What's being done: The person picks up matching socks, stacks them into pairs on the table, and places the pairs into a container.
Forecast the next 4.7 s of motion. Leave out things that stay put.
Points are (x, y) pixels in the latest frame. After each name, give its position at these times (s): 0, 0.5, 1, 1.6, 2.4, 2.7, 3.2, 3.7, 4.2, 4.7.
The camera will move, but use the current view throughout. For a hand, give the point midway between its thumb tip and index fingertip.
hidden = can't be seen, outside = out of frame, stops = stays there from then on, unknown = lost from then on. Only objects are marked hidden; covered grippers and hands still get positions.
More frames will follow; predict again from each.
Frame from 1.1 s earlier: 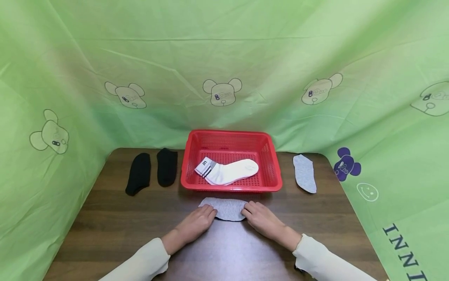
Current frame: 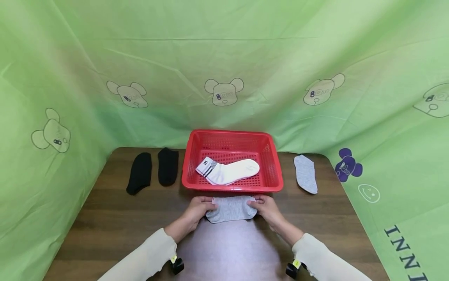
gray ankle sock: (305, 173) (305, 173) (305, 173) (305, 173) (304, 171) (305, 171) (306, 175) (301, 189) (292, 203) (281, 211)
left hand: (220, 205) (217, 202) (213, 207) (210, 204) (207, 186) (201, 186) (200, 185) unknown
right hand: (254, 203) (256, 205) (258, 204) (260, 204) (312, 189) (314, 190) (312, 195) (300, 208) (283, 222) (269, 229)

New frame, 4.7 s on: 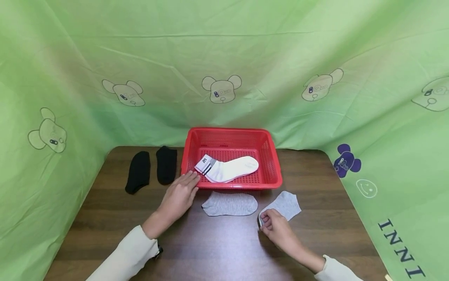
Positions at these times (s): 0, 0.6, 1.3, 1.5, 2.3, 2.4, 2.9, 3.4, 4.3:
gray ankle sock: (281, 208) (278, 213) (278, 215) (277, 217) (260, 229) (257, 229) (243, 229) (244, 230) (246, 222)
left hand: (203, 185) (253, 219) (264, 222) (261, 226) (240, 230) (237, 230) (220, 228) (222, 229) (254, 223)
right hand: (268, 226) (294, 197) (297, 203) (297, 206) (285, 225) (281, 225) (270, 225) (272, 227) (257, 210)

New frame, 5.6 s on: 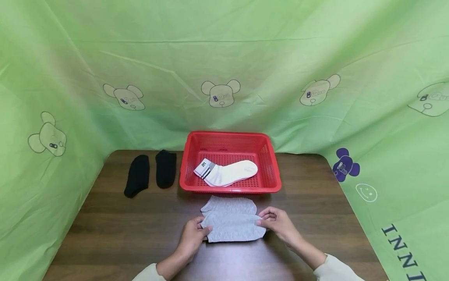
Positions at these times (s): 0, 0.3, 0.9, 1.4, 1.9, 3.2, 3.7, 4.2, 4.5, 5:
gray ankle sock: (233, 227) (230, 232) (232, 234) (233, 234) (231, 234) (231, 217) (232, 211) stops
left hand: (216, 227) (212, 231) (212, 234) (223, 243) (217, 247) (213, 207) stops
right hand: (263, 222) (259, 227) (260, 230) (256, 237) (257, 242) (260, 210) (259, 205) stops

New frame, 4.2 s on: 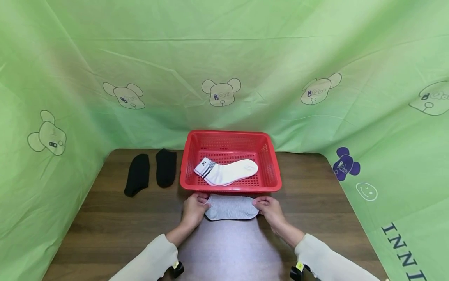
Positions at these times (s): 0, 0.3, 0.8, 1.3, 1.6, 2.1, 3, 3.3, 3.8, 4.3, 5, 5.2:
gray ankle sock: (232, 208) (231, 207) (231, 207) (231, 213) (233, 214) (234, 203) (229, 163) (228, 168) stops
left hand: (213, 203) (212, 205) (213, 206) (214, 213) (217, 217) (216, 202) (210, 163) (208, 168) (210, 169) (211, 169) (203, 159) (180, 159)
right hand: (259, 203) (258, 203) (257, 203) (255, 211) (257, 214) (263, 200) (255, 157) (251, 163) (251, 169) (252, 169) (257, 172) (264, 185)

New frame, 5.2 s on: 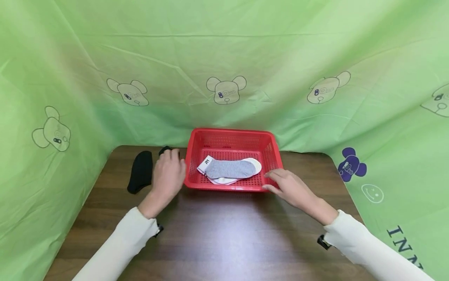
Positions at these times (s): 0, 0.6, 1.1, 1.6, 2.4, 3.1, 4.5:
black ankle sock: (165, 150) (168, 164) (168, 166) (169, 173) (179, 190) (184, 195) (188, 200)
left hand: (185, 158) (173, 177) (175, 185) (177, 190) (198, 206) (173, 186) (172, 187)
right hand: (270, 185) (281, 191) (281, 192) (280, 192) (280, 192) (233, 207) (210, 208)

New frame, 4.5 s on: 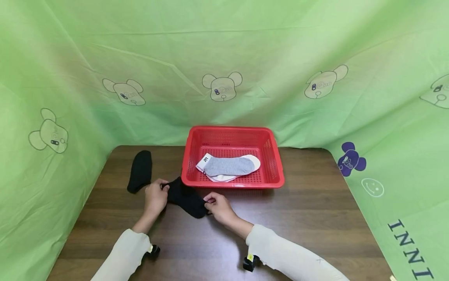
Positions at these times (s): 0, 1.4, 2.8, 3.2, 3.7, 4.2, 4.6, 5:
black ankle sock: (186, 198) (232, 205) stops
black ankle sock: (140, 171) (140, 171) (140, 171) (140, 171) (140, 171) (140, 169) (140, 170) (146, 178)
left hand: (171, 186) (213, 204) (211, 202) (211, 202) (182, 193) (142, 181) (145, 185) (155, 192)
right hand: (209, 206) (260, 201) (260, 199) (260, 199) (274, 194) (280, 187) stops

